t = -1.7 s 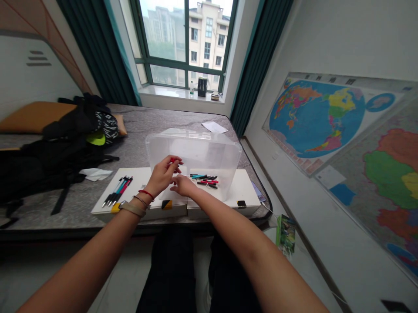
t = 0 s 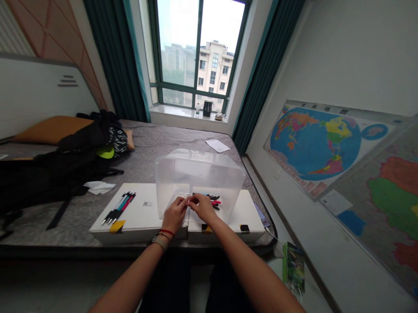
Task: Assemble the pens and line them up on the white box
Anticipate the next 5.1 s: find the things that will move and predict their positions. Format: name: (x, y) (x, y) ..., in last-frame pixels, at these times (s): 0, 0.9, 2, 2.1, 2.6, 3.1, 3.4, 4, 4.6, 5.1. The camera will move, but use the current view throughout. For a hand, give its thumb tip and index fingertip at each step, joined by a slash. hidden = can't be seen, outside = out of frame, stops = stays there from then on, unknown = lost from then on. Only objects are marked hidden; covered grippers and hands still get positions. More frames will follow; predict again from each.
right hand: (187, 203)/(188, 203) (203, 206)/(204, 212) (206, 200)/(209, 207) (205, 200)/(208, 207) (200, 198)/(197, 196) (202, 194)/(201, 195) (202, 195)/(202, 193) (203, 195)/(202, 194) (208, 198)/(206, 197) (197, 200)/(195, 199)

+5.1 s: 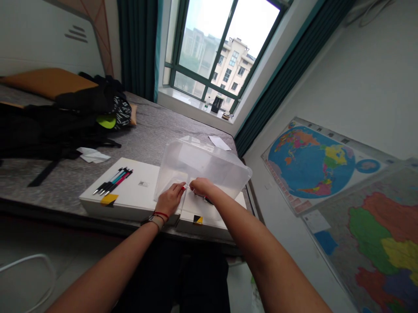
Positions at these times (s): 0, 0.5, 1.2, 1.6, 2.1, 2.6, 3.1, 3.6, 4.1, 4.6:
red pen barrel: (183, 187) (181, 189) (181, 188) (179, 187) (182, 187) (190, 174) (184, 186) (184, 189) stops
left hand: (184, 190)/(186, 183) (184, 191)/(187, 181) (184, 191)/(187, 182) (178, 194)/(187, 185) (183, 190)/(185, 181) (197, 172)/(199, 171) (188, 186)/(191, 184) (185, 193)/(189, 190) stops

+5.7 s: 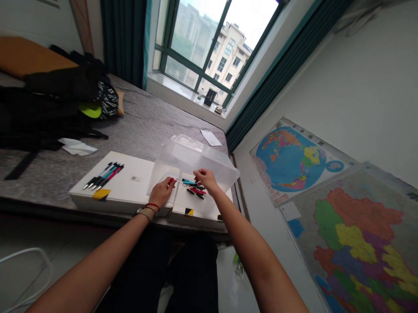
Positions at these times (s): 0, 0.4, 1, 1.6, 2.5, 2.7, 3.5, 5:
red pen barrel: (172, 181) (171, 181) (171, 182) (170, 183) (171, 182) (170, 181) (178, 188) (171, 181)
left hand: (176, 181)/(174, 184) (175, 181)/(175, 183) (176, 182)/(174, 185) (175, 182)/(174, 184) (175, 182)/(174, 184) (174, 181)/(174, 183) (178, 190)/(180, 189) (174, 182)/(176, 178)
right hand: (193, 171)/(196, 176) (187, 184)/(191, 182) (201, 191)/(200, 186) (206, 192)/(203, 188) (191, 183)/(193, 181) (190, 183)/(189, 182) (181, 179)/(179, 177) (186, 176)/(186, 174)

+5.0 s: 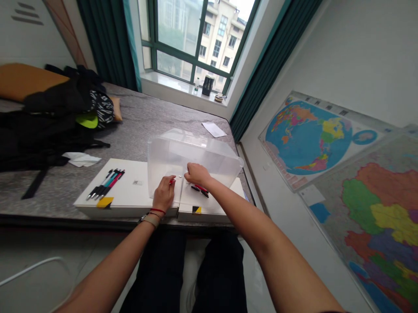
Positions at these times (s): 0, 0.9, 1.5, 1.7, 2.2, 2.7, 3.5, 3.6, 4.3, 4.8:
thin pen refill: (182, 177) (185, 179) (180, 178) (176, 178) (178, 174) (170, 173) stops
right hand: (188, 174)/(188, 171) (193, 184)/(192, 185) (182, 181)/(181, 180) (181, 180)/(178, 179) (183, 164)/(186, 161) (198, 183)/(196, 183) (189, 185)/(186, 185) (190, 182)/(187, 182) (200, 187)/(197, 186) (206, 184)/(203, 179)

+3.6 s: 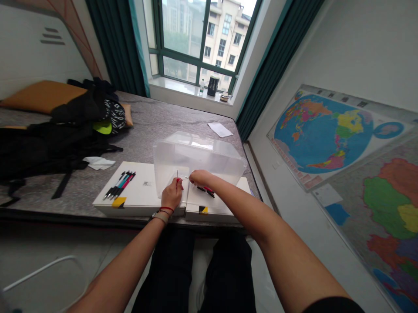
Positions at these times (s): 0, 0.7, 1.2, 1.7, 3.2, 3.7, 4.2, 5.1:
right hand: (196, 182)/(193, 183) (205, 187)/(203, 186) (211, 184)/(208, 179) (209, 182)/(208, 178) (200, 183)/(200, 180) (208, 181)/(208, 181) (209, 181)/(209, 180) (200, 182)/(199, 182)

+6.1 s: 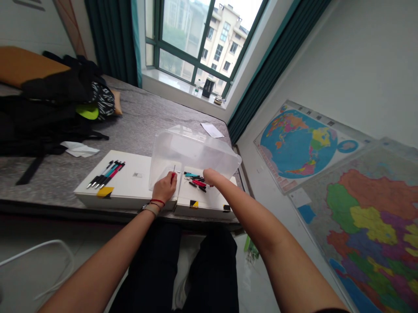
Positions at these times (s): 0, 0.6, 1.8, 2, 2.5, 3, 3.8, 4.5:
thin pen refill: (174, 168) (177, 170) (177, 169) (177, 169) (177, 169) (176, 169) (175, 165) (164, 171)
right hand: (208, 185)/(206, 182) (198, 178)/(196, 179) (199, 175)/(198, 174) (193, 171)/(196, 171) (193, 167)/(197, 170) (196, 179)/(191, 177) (191, 186)/(190, 189) (198, 185)/(194, 184)

